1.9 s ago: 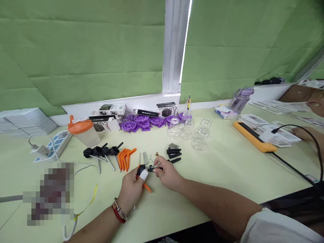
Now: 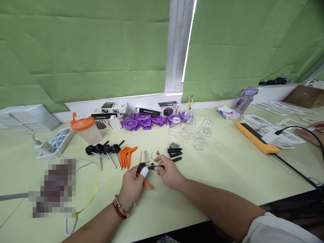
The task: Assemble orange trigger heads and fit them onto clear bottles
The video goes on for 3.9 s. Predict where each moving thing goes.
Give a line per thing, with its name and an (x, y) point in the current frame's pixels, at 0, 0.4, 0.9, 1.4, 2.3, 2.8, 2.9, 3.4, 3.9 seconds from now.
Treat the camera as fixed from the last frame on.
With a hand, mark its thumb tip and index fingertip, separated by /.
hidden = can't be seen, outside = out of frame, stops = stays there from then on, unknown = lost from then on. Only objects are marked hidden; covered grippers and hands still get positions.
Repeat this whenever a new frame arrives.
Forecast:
black sprayer head with orange trigger: (142, 169) (143, 173) (142, 174) (141, 174) (140, 173) (135, 172) (137, 172) (133, 172) (133, 172)
black plastic nozzle tube: (156, 167) (161, 172) (166, 170) (166, 170) (165, 171) (168, 165) (168, 166) (170, 170) (173, 166)
left hand: (148, 167)/(148, 171) (149, 172)/(147, 173) (146, 172)/(141, 177) (145, 172)/(140, 178) (143, 172)/(138, 177) (138, 170)/(133, 171) (140, 170)/(135, 166) (159, 171)/(161, 175) (152, 168)/(156, 174)
right hand: (156, 169)/(154, 163) (163, 173)/(161, 173) (167, 157)/(164, 156) (165, 158)/(162, 158) (163, 170)/(164, 166) (169, 167)/(169, 167) (170, 166)/(170, 168) (172, 168)/(172, 171) (173, 167)/(173, 169)

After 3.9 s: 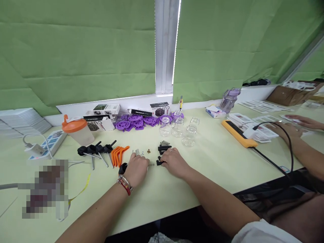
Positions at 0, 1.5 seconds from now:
left hand: (142, 165)/(146, 170) (145, 166)/(153, 165)
right hand: (163, 163)/(163, 165) (160, 141)/(159, 138)

